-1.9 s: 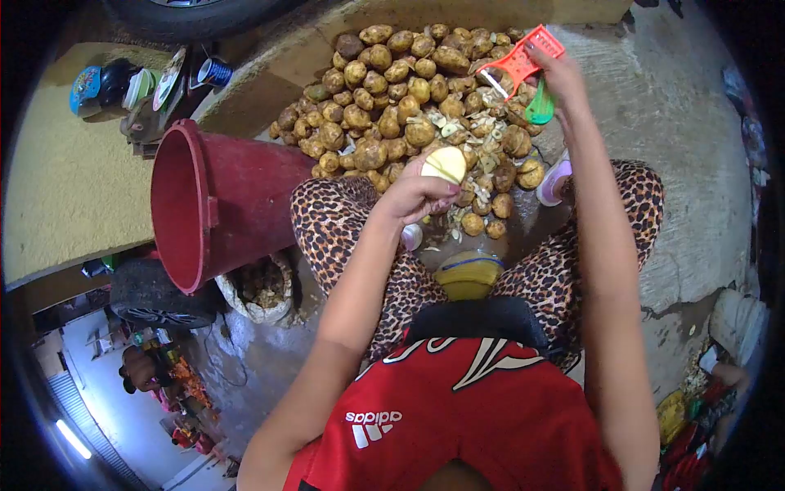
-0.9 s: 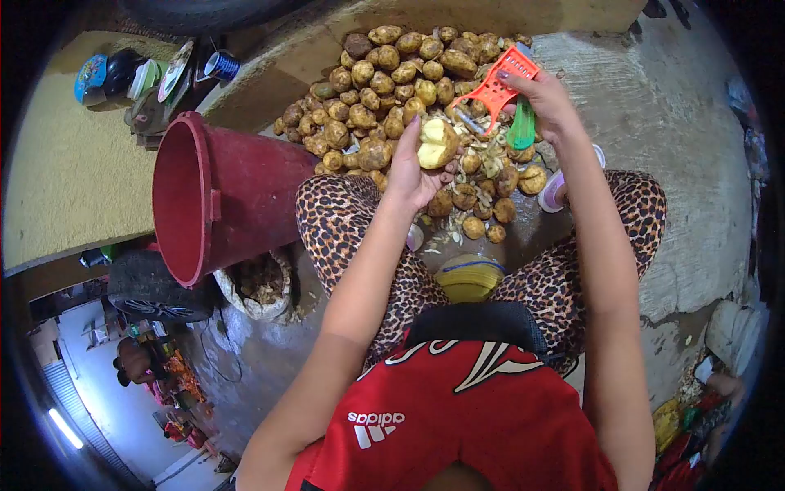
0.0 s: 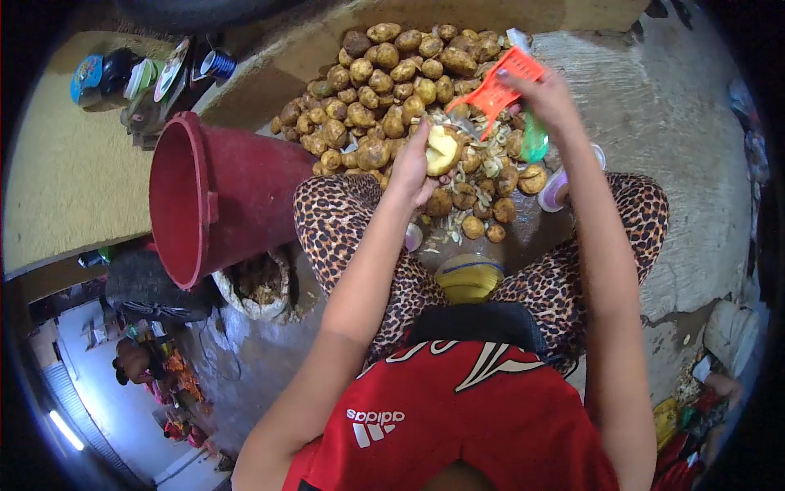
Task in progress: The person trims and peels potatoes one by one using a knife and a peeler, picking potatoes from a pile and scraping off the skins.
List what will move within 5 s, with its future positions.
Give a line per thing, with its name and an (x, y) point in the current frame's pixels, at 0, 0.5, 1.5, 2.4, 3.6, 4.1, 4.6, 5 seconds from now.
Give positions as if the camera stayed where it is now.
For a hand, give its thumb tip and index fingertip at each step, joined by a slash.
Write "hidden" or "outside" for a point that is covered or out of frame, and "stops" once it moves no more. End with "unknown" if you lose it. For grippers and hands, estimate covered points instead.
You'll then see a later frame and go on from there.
orange plastic peeler: (498, 90) (478, 113) (519, 81) (487, 111) (491, 96) (511, 83) (472, 121) (515, 80)
green-handled knife: (531, 117) (517, 132) (546, 111) (526, 130) (530, 123) (546, 111) (513, 142) (548, 111)
partly peeled potato: (442, 150) (447, 155) (457, 162) (457, 152) (454, 161) (453, 165) (454, 155) (453, 150)
left hand: (423, 122)/(451, 130) (422, 122)/(452, 137) (472, 191)/(463, 148) (471, 183)/(456, 128) (474, 197)/(473, 151) (472, 206)/(477, 158) (484, 178)/(464, 123) (473, 180)/(461, 131)
right hand: (499, 78)/(500, 75) (483, 90)/(480, 88) (520, 69)/(520, 68) (490, 88)/(495, 82) (491, 82)/(494, 78) (514, 67)/(512, 65) (468, 105)/(472, 96) (522, 60)/(521, 58)

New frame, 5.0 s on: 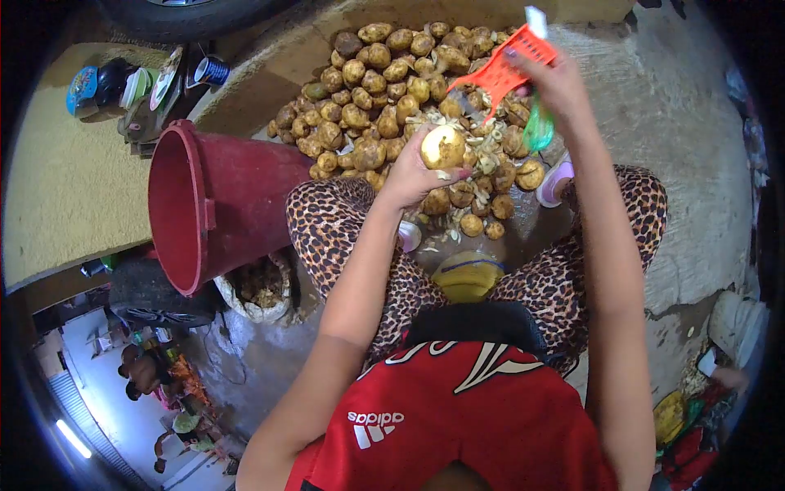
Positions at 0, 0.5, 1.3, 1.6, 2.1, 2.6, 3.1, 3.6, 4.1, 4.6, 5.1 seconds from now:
orange plastic peeler: (503, 74) (486, 84) (495, 73) (449, 119) (447, 117) (463, 106) (513, 63) (492, 93) (464, 108) (457, 118) (461, 112)
green-handled knife: (538, 104) (522, 115) (526, 106) (490, 135) (487, 136) (503, 124) (540, 94) (527, 112) (501, 125) (497, 129) (498, 131)
partly peeled potato: (443, 149) (440, 145) (428, 141) (428, 147) (422, 146) (425, 149) (427, 156) (425, 141) (415, 135) (441, 152) (444, 153)
left hand: (465, 179)/(451, 129) (464, 170)/(447, 124) (401, 120)/(435, 114) (407, 120)/(438, 118) (407, 117)/(428, 116) (410, 118)/(440, 122) (415, 122)/(437, 127) (428, 150)/(413, 115) (398, 118)/(417, 117) (462, 177)/(455, 136) (472, 184)/(458, 131)
right hand: (508, 53)/(508, 51) (488, 67)/(490, 62) (503, 55)/(501, 55) (448, 98)/(453, 93) (451, 93)/(454, 89) (465, 78)/(468, 73) (509, 52)/(517, 49) (493, 75)/(494, 72) (465, 89)/(467, 88) (454, 95)/(457, 83) (456, 92)/(459, 89)

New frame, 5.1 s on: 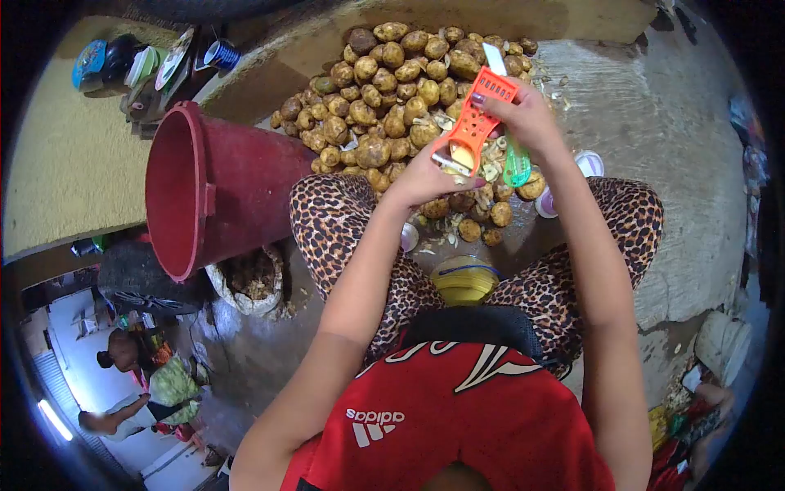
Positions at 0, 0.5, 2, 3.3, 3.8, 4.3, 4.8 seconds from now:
orange plastic peeler: (478, 119) (481, 118) (512, 81) (500, 95) (471, 121) (520, 81) (512, 87)
green-handled knife: (513, 141) (515, 137) (537, 113) (531, 121) (509, 142) (548, 114) (540, 116)
partly peeled potato: (457, 157) (456, 162) (445, 147) (463, 155) (455, 155) stops
left hand: (483, 189)/(472, 137) (467, 187)/(469, 156) (472, 171)/(453, 121) (471, 175)/(466, 129) (479, 180)/(465, 126) (475, 186)/(461, 131) (479, 184)/(470, 126)
right hand: (476, 100)/(478, 97) (483, 95)/(484, 93) (523, 64)/(520, 63) (505, 77)/(502, 77) (474, 97)/(474, 96) (530, 61)/(529, 59) (522, 65)/(524, 66)

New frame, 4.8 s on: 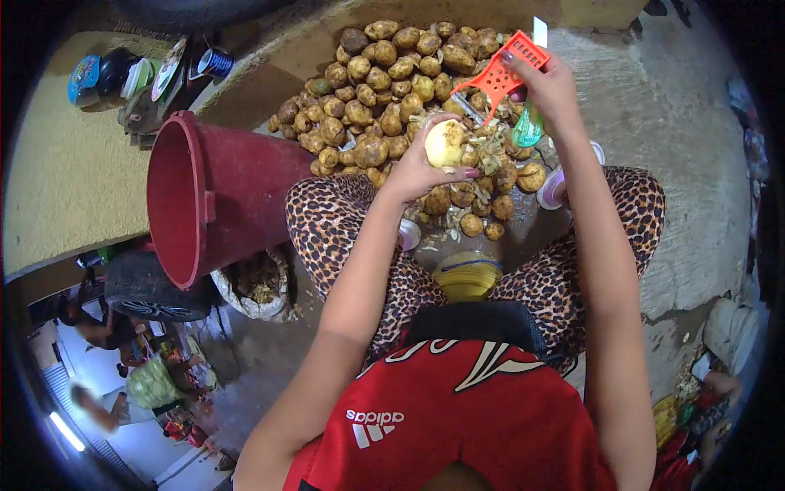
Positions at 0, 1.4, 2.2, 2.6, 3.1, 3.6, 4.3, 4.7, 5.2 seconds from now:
orange plastic peeler: (500, 76) (456, 102) (457, 102) (462, 94) (490, 77) (466, 107) (501, 79) (463, 99) (460, 103)
green-handled knife: (531, 104) (495, 128) (494, 126) (499, 120) (527, 105) (508, 123) (529, 107) (502, 123) (501, 127)
partly peeled potato: (445, 144) (429, 140) (424, 143) (422, 143) (434, 144) (436, 153) (429, 145) stops
left hand: (473, 177)/(460, 118) (396, 117)/(419, 111) (408, 120)/(438, 125) (408, 118)/(436, 124) (421, 119)/(436, 118) (450, 133)/(453, 123) (415, 115)/(437, 128) (408, 116)/(435, 116) (412, 114)/(436, 116)
right hand: (509, 53)/(511, 55) (466, 78)/(469, 81) (469, 80)/(473, 76) (476, 70)/(481, 68) (502, 55)/(501, 56) (470, 82)/(474, 82) (507, 65)/(516, 58) (473, 76)/(475, 80) (467, 80)/(471, 78)

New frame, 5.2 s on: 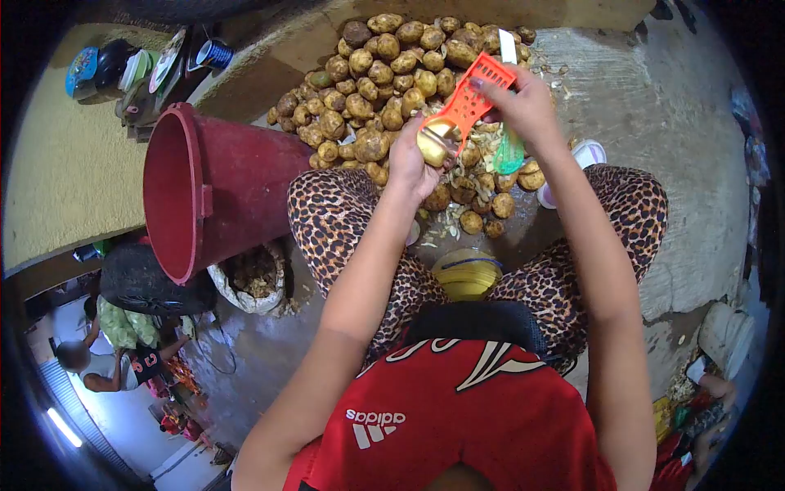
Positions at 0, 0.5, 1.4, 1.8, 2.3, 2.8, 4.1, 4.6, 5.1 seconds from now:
orange plastic peeler: (469, 102) (533, 63) (533, 72) (528, 94) (494, 114) (485, 100) (494, 153) (448, 186) (450, 190)
green-handled knife: (509, 128) (560, 97) (563, 104) (553, 116) (523, 126) (505, 126) (522, 182) (483, 209) (486, 214)
partly peeled potato: (434, 142) (250, 150) hidden hidden hidden hidden hidden hidden hidden
round brown potato: hidden hidden hidden hidden (356, 62) (363, 113) (430, 206) stops
left hand: (418, 111)/(442, 114) (229, 144)/(236, 127) (436, 117)/(436, 117) (418, 98)/(400, 85) (367, 53)/(357, 50) (335, 101)/(368, 93) (403, 181)/(439, 181) (410, 178)/(443, 179) (417, 175)/(444, 176)
right hand: (477, 79)/(481, 76) (550, 47)/(550, 46) (547, 54)/(547, 53) (537, 73)/(539, 71) (499, 93)/(502, 96) (500, 79)/(492, 81) (501, 143)/(500, 140) (449, 174)/(457, 163) (450, 180)/(456, 170)

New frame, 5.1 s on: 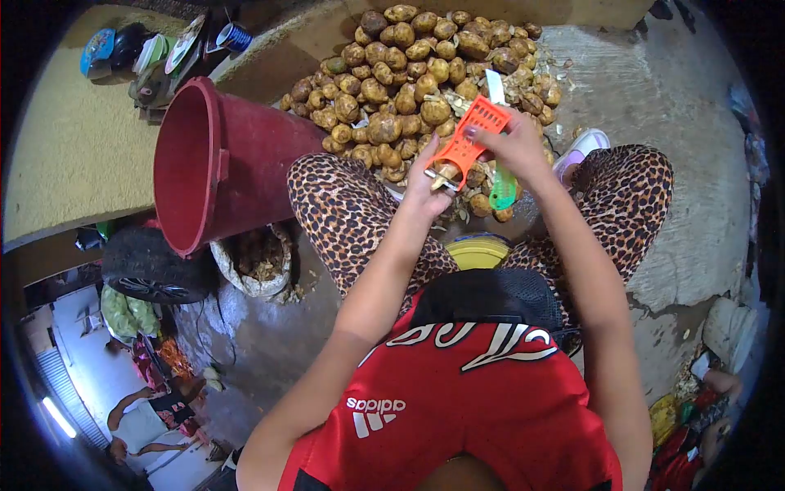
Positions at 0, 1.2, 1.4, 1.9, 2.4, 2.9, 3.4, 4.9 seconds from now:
orange plastic peeler: (467, 142) (464, 140) (497, 107) (526, 85) (537, 86) (541, 96) (486, 162) (455, 172)
green-handled knife: (502, 166) (499, 162) (526, 136) (547, 119) (557, 117) (558, 125) (511, 153) (461, 137)
round brown potato: (446, 167) (446, 164) (451, 157) (453, 161) (447, 154) (456, 161) (424, 124) (431, 131)
left hand: (433, 137)/(459, 139) (439, 135)/(462, 137) (444, 134)/(462, 140) (449, 134)/(468, 140) (427, 130)/(460, 133) (450, 149)/(469, 142) (446, 145)/(432, 111) (444, 149)/(437, 123)
right hand: (468, 131)/(472, 125) (467, 125)/(471, 118) (502, 96)/(505, 92) (526, 80)/(530, 78) (544, 76)/(545, 73) (542, 87)/(547, 79) (485, 154)/(490, 144) (455, 172)/(456, 162)

